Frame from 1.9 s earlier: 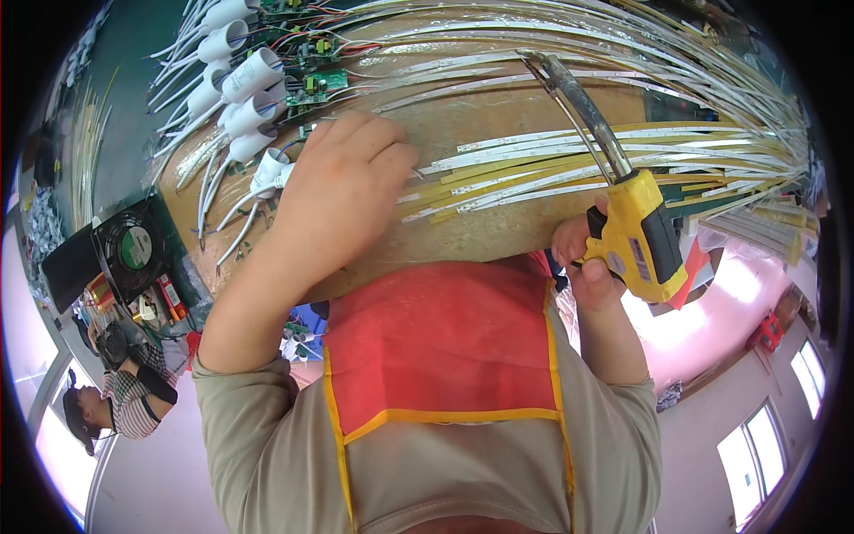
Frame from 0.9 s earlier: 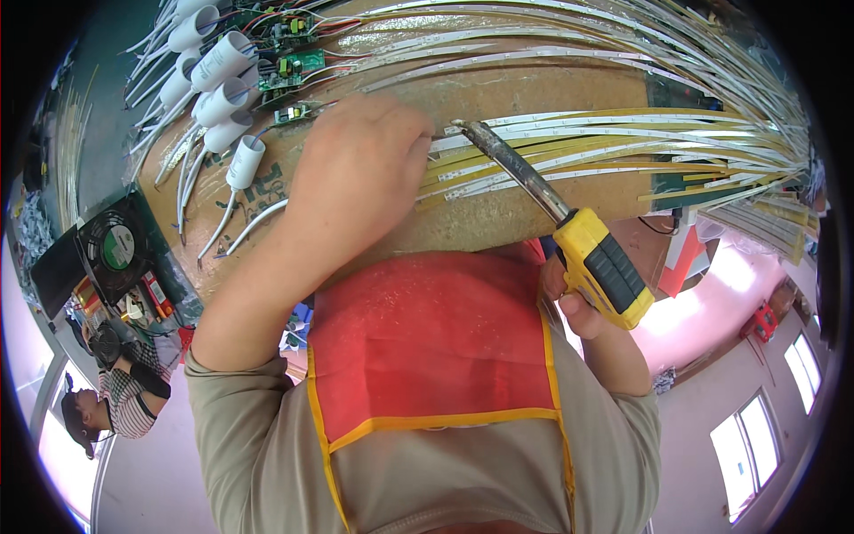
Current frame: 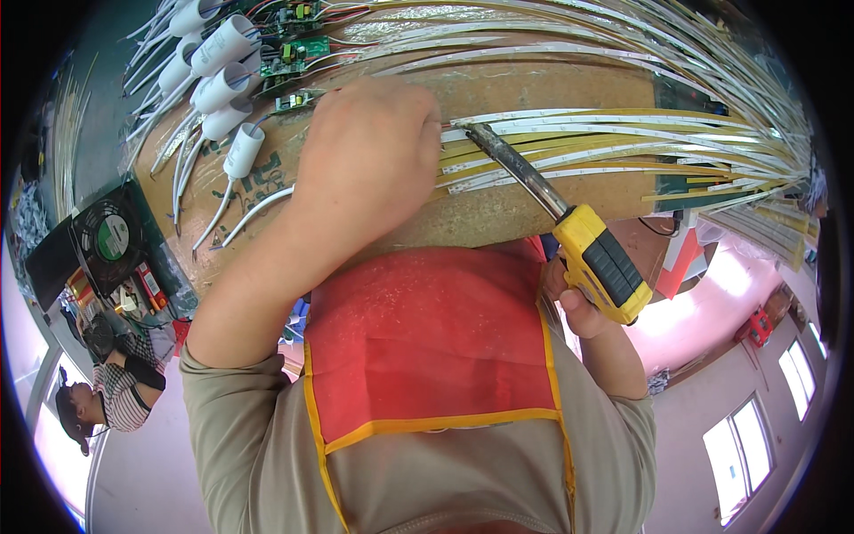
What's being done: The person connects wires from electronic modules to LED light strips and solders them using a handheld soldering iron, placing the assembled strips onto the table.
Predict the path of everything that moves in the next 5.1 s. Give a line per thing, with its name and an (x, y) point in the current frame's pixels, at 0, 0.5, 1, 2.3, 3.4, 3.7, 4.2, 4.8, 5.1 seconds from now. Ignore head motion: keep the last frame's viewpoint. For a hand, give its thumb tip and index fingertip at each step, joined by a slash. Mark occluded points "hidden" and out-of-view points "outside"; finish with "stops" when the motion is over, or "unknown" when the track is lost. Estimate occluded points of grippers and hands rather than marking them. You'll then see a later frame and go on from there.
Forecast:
yellow soldering gun: (583, 235) (585, 234) (589, 231) (604, 229) (585, 227) (574, 230) (561, 225) (556, 225) (555, 228)
left hand: (424, 123)/(418, 120) (424, 124)/(419, 121) (424, 123)/(418, 120) (425, 121)/(417, 121) (382, 152)/(386, 137) (389, 146)/(389, 134) (393, 128)/(390, 118) (402, 120)/(394, 117) (398, 120)/(395, 115)
right hand: (552, 292)/(551, 271) (553, 295)/(551, 266) (555, 296)/(554, 252) (562, 295)/(578, 242) (551, 290)/(549, 254) (546, 292)/(546, 278) (533, 288)/(534, 276) (532, 288)/(525, 255) (528, 292)/(524, 257)

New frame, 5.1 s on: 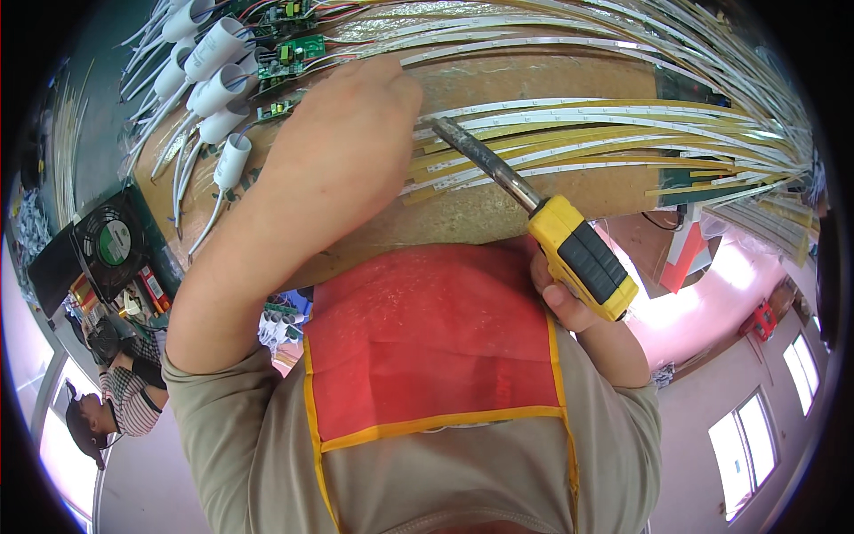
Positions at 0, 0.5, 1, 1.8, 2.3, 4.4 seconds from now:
yellow soldering gun: (559, 224) (555, 217) (664, 198) (658, 190) (657, 187) (667, 189)
white LED strip: (580, 111) (580, 110) (579, 111) (579, 111) (576, 109) (559, 52)
left hand: (399, 119)/(396, 114) (400, 115)/(397, 112) (403, 113)/(398, 110) (403, 111)/(398, 111) (395, 128)/(393, 118) (108, 117)/(113, 57)
right hand: (533, 289)/(529, 254) (534, 285)/(532, 266) (606, 268)/(613, 177) (593, 247)/(613, 163) (594, 248)/(611, 162) (619, 250)/(618, 165)

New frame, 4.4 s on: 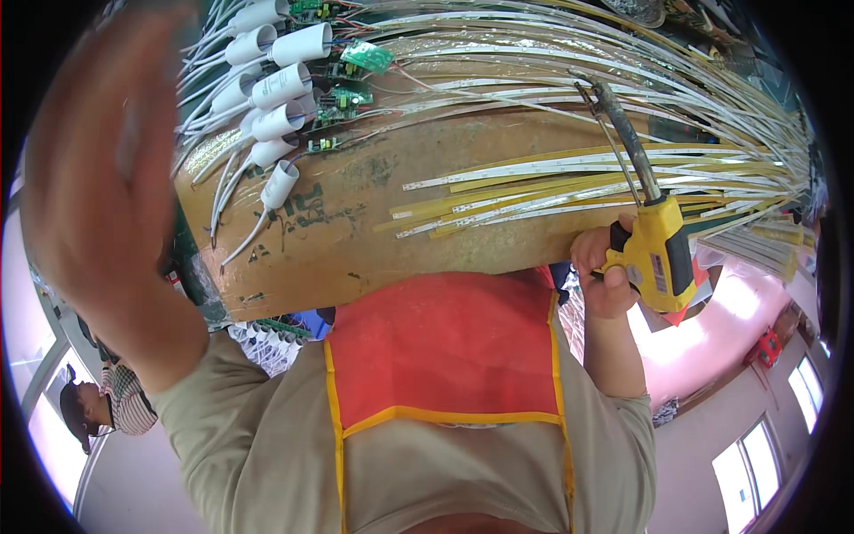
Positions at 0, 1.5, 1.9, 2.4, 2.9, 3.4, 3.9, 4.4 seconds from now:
yellow soldering gun: (657, 224) (554, 272) (548, 266) (543, 257) (539, 256) (540, 254) (545, 256) (557, 259)
left hand: (191, 121)/(212, 68) (376, 205)/(395, 189) (374, 202)/(392, 188) (377, 198)/(395, 182) (374, 200)/(394, 180) (375, 202)/(393, 179) stops
right hand: (614, 278)/(615, 205) (527, 326)/(524, 288) (524, 323)/(521, 281) (523, 317)/(520, 281) (518, 314)/(519, 285) (517, 312)/(524, 300) (521, 311)/(530, 304) (529, 312)/(538, 308)

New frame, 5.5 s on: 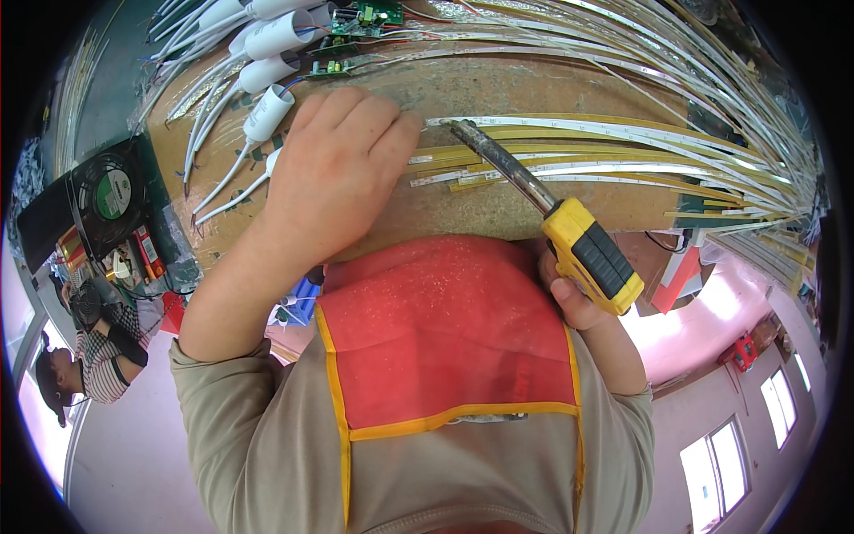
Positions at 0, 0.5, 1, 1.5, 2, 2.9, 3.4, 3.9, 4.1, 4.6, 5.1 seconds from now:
yellow soldering gun: (572, 228) (569, 225) (568, 225) (571, 224) (572, 228) (586, 244) (581, 240) (578, 237) (577, 239) (571, 235) (638, 234)
driver module with white cap and cable: (275, 162) (264, 176) (230, 198) hidden hidden (216, 193) (260, 171) (279, 157) stops
left hand: (386, 148)/(415, 119) (387, 139)/(412, 118) (396, 125)/(414, 114) (395, 120)/(411, 110) (402, 111)/(409, 107) (410, 133)/(430, 120) (419, 127)/(432, 118) stops
right hand: (541, 280)/(545, 270) (540, 279)/(540, 260) (542, 280)/(541, 253) (540, 278)/(540, 258) (541, 281)/(541, 265) (545, 296)/(555, 279) (542, 294)/(550, 254) (545, 286)/(550, 283) (544, 287)/(548, 281) (538, 286)/(543, 279) (592, 283)/(592, 257)

